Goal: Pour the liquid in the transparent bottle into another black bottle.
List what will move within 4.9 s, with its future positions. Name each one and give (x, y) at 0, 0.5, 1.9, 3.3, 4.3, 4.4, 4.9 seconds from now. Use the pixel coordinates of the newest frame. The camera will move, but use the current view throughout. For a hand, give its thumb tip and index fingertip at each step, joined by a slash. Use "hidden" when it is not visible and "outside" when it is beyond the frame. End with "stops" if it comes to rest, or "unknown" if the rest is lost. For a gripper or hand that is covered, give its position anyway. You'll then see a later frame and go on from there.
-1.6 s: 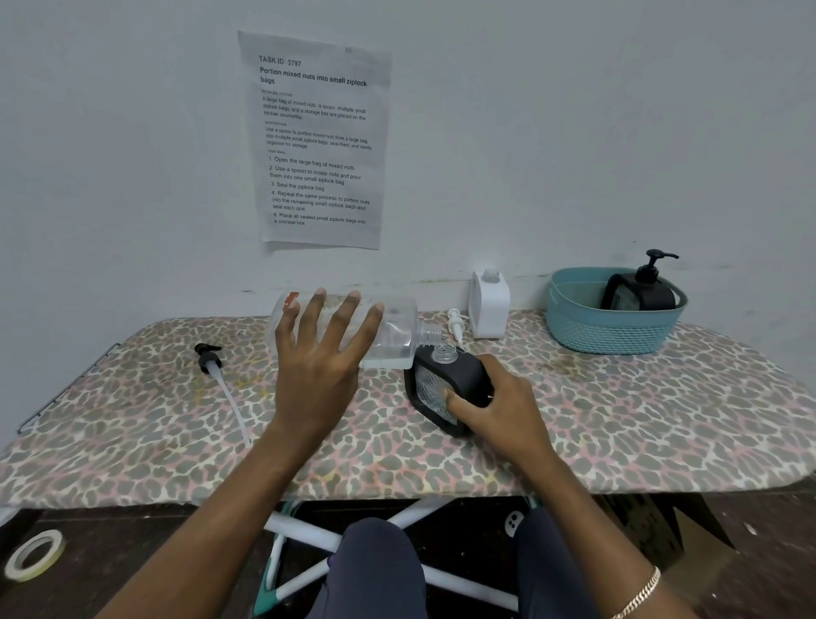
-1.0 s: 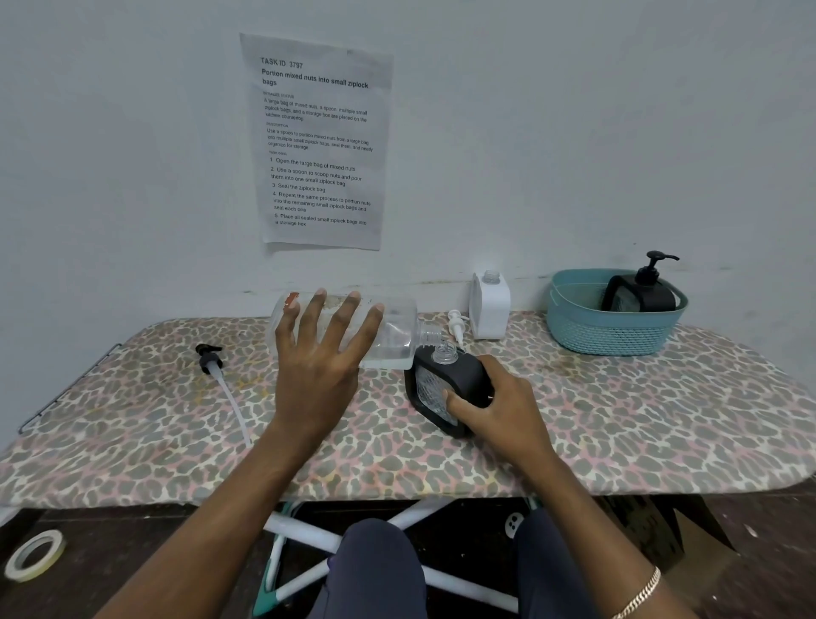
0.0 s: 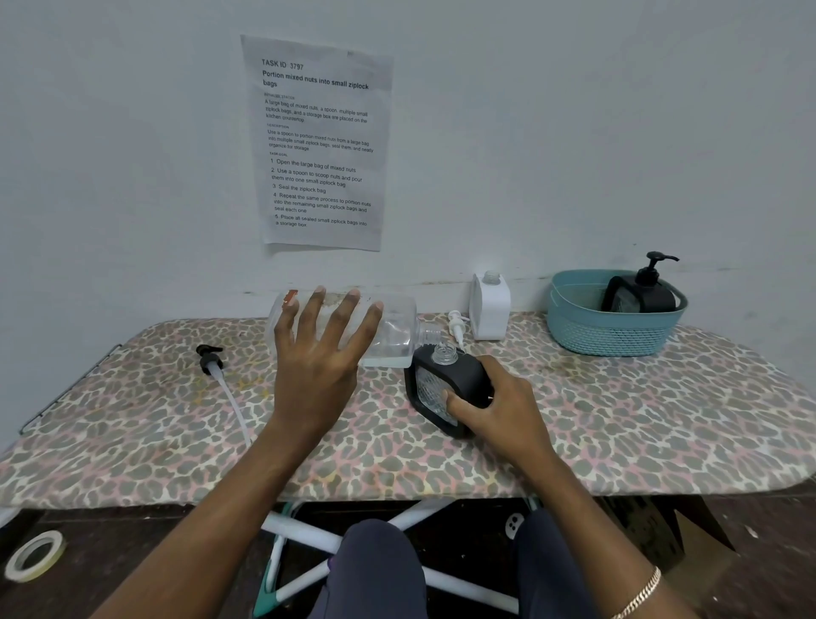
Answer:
transparent plastic bottle: (354, 328) (357, 331) (359, 332) (359, 332) (345, 319) (342, 314) (303, 322)
black square dispenser bottle: (447, 391) (447, 391) (448, 391) (448, 392) (448, 358) (449, 356) (453, 353)
left hand: (323, 342)/(359, 299) (323, 343)/(360, 303) (327, 341)/(363, 305) (329, 344)/(364, 304) (350, 343)/(336, 286) (346, 335)/(324, 283) (326, 330)/(296, 300)
right hand: (447, 396)/(461, 377) (447, 395)/(462, 379) (447, 395)/(460, 376) (448, 395)/(462, 376) (451, 358)/(462, 342) (450, 355)/(463, 340) (453, 351)/(466, 336)

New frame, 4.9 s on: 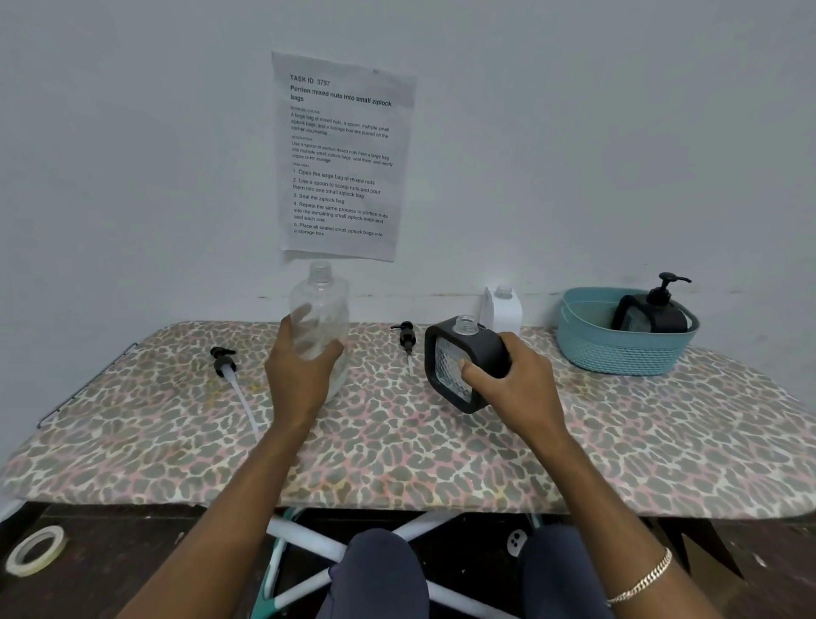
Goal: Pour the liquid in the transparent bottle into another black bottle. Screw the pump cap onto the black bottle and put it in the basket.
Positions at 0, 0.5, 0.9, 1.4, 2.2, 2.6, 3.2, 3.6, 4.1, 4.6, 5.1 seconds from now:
black square dispenser bottle: (465, 365) (462, 366) (462, 365) (447, 379) (425, 389) stops
black pump cap with short tube: (407, 337) (407, 337) (407, 337) (407, 337) (407, 337) (408, 340) (430, 233) (444, 269) (427, 328) (430, 347) (427, 348)
left hand: (342, 338)/(313, 307) (338, 348)/(304, 327) (348, 353)/(279, 316) (421, 392)/(383, 333) (415, 392)/(402, 364) (417, 393)/(402, 365) stops
right hand: (466, 364)/(479, 349) (462, 365)/(474, 346) (462, 366)/(474, 346) (455, 381)/(460, 358) (415, 306)/(422, 316) (403, 335)/(416, 330) (429, 235)/(434, 239) (444, 276)/(451, 268) (427, 339)/(430, 326) (428, 363)/(429, 349) (428, 363)/(421, 335)

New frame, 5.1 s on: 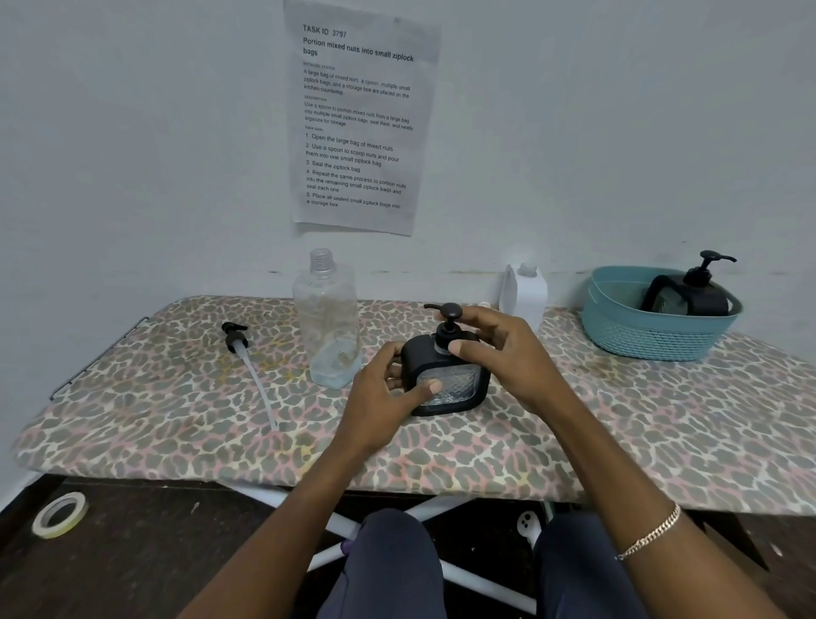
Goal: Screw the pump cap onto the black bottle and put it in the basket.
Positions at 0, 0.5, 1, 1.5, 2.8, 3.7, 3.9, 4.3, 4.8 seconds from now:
black pump cap with short tube: (449, 327) (450, 326) (450, 327) (450, 327) (450, 328) (450, 329) (450, 327) (448, 326) (468, 322)
left hand: (439, 379)/(422, 349) (442, 379)/(422, 349) (440, 379)/(422, 351) (441, 379)/(423, 351) (441, 380)/(423, 349) (439, 381)/(423, 349) (439, 381)/(425, 350) (439, 380)/(419, 346) (450, 372)/(437, 334)
right hand: (451, 343)/(443, 313) (453, 345)/(443, 319) (456, 348)/(447, 311) (428, 347)/(439, 313) (440, 346)/(461, 292) (446, 347)/(438, 327) (449, 347)/(436, 327) (439, 345)/(448, 318) (473, 373)/(465, 319)

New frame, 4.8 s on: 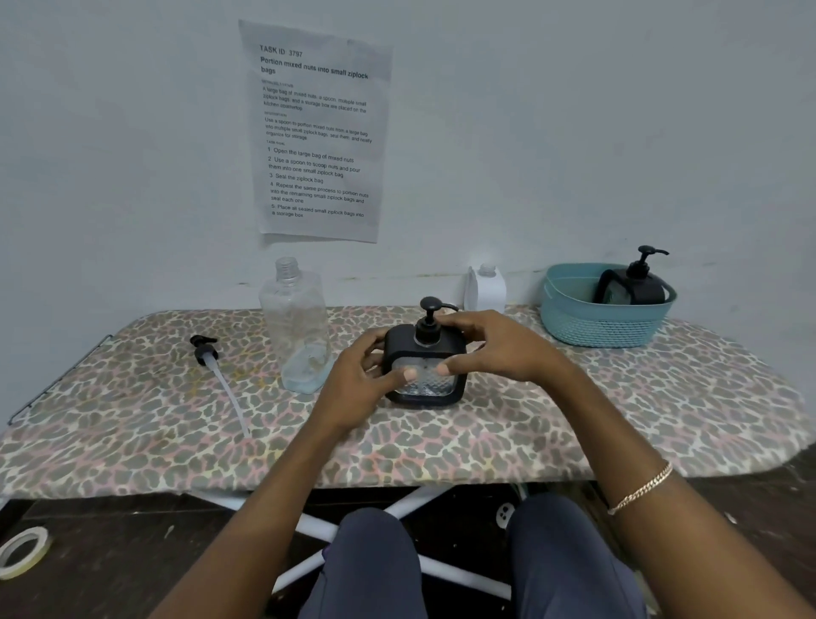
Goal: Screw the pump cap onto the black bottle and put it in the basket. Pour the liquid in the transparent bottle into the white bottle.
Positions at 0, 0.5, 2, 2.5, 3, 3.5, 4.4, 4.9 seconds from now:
black square dispenser bottle: (425, 365) (528, 290) (596, 286) (595, 296) (597, 297) (597, 297) (600, 291) (598, 289)
black pump cap with short tube: (430, 320) (562, 229) (609, 253) (606, 262) stops
left hand: (416, 369)/(403, 334) (520, 278)/(513, 250) (579, 282)/(572, 276) (578, 286)/(574, 278) (580, 281)/(580, 268) (585, 285)/(580, 268) (583, 275)/(572, 244) (525, 276)/(516, 239)
right hand: (437, 368)/(428, 318) (552, 283)/(560, 278) (597, 283)/(618, 280) (597, 285)/(612, 289) (596, 294)/(615, 289) (601, 291)/(616, 291) (607, 276)/(621, 265) (565, 283)/(587, 267)

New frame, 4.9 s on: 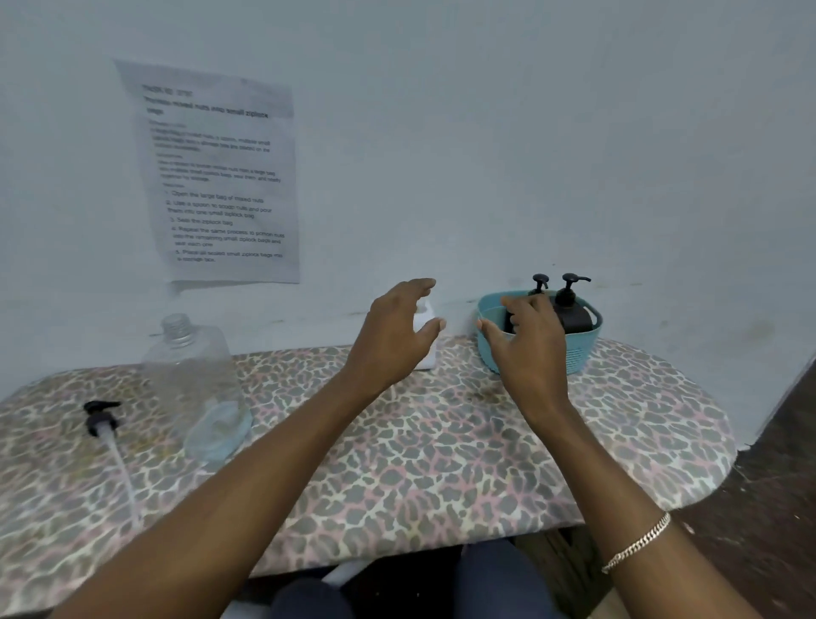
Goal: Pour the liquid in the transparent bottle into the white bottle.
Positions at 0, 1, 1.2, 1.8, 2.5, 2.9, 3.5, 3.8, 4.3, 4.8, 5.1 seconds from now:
transparent plastic bottle: (199, 391) (201, 386) (213, 381) (285, 345) (296, 338) (282, 349) (269, 401) (262, 400) (255, 393) (254, 382) (254, 378)
white square dispenser bottle: (426, 334) (426, 334) (426, 334) (426, 334) (421, 333) (396, 329) (358, 415) (356, 430) stops
left hand: (440, 317)/(430, 278) (224, 383)/(176, 370) (225, 380)/(198, 377) (299, 339)/(272, 334) (311, 337)/(283, 331) (296, 357)/(264, 343) (273, 425)/(241, 376) (262, 433)/(243, 380) (250, 421)/(244, 369) (243, 407)/(248, 356) (236, 402)/(250, 353)
right hand: (483, 320)/(505, 301) (239, 408)/(241, 377) (250, 404)/(239, 377) (397, 321)/(417, 308) (406, 328)/(436, 323) (383, 324)/(415, 310) (351, 420)/(371, 393) (353, 435)/(366, 407) (353, 435)/(362, 404) stops

